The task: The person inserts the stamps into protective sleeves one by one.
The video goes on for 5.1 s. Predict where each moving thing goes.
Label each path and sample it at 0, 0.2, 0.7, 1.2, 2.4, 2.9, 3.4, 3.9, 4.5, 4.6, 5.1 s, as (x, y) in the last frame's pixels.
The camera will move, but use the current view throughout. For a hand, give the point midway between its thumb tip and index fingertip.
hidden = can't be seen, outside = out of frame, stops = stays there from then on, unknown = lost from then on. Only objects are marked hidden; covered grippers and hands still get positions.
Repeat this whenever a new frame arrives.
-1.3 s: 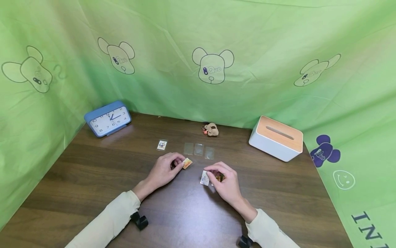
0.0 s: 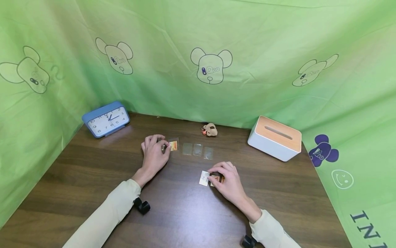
white stamp: (204, 178) (204, 178) (204, 178) (204, 178) (204, 176) (205, 175) (206, 172) (209, 167) stops
clear plastic sleeve: (187, 149) (187, 149) (187, 149) (187, 149) (187, 149) (188, 149) (188, 152) (191, 156) (194, 161) (194, 162) (197, 167)
left hand: (171, 148) (171, 147) (173, 146) (175, 146) (189, 148) (189, 150) (191, 154) (193, 156) (192, 161) (193, 162) (196, 168)
right hand: (210, 176) (209, 177) (209, 179) (209, 180) (210, 172) (211, 172) (213, 171) (217, 169) stops

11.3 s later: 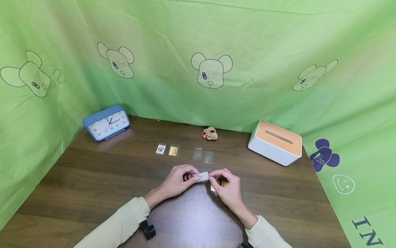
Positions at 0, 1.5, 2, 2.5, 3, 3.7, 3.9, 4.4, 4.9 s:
white stamp: (203, 176) (201, 179) (196, 171) (189, 163) (187, 158) (185, 154) stops
clear plastic sleeve: (202, 176) (201, 179) (196, 171) (189, 163) (187, 157) (185, 153) stops
left hand: (202, 180) (202, 181) (196, 172) (189, 163) (186, 159) (186, 151) (188, 151) (196, 151) (202, 153)
right hand: (212, 179) (210, 179) (215, 177) (219, 180) (220, 185) (220, 186) (220, 186) (220, 182) (220, 182)

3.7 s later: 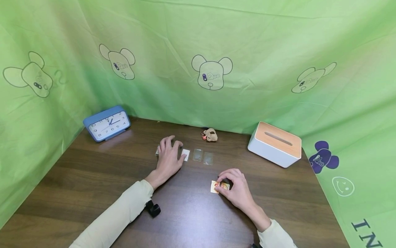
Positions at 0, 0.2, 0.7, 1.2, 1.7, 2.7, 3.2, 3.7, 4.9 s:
yellow stamp with orange picture: (215, 187) (215, 187) (216, 185) (215, 184) (215, 184) (214, 180) (215, 176) (212, 173) (209, 171)
clear plastic sleeve: (197, 155) (197, 155) (197, 155) (198, 156) (197, 157) (196, 162) (199, 166) (199, 167) (202, 170)
left hand: (186, 152) (188, 153) (196, 153) (202, 155) (201, 158) (199, 162) (197, 168) (199, 171) (201, 175)
right hand: (219, 188) (220, 187) (220, 183) (220, 184) (219, 183) (219, 180) (221, 177) (219, 177) (215, 174)

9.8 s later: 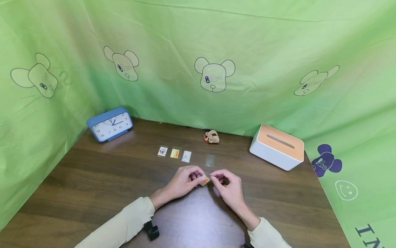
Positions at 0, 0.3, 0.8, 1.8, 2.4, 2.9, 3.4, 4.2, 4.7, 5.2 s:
yellow stamp with orange picture: (204, 180) (204, 181) (202, 177) (199, 162) (199, 160) stops
orange stamp: (225, 192) (225, 192) (225, 192) (225, 192) (227, 191) (227, 190) (226, 188) (227, 186) (228, 186) (224, 184)
clear plastic sleeve: (204, 179) (205, 180) (203, 177) (199, 162) (199, 159) stops
left hand: (208, 181) (207, 180) (203, 176) (199, 161) (199, 156) (204, 157) (214, 158) (216, 162) (216, 163) (210, 167)
right hand: (213, 178) (213, 178) (221, 178) (231, 186) (230, 191) (230, 190) (230, 189) (230, 185) stops

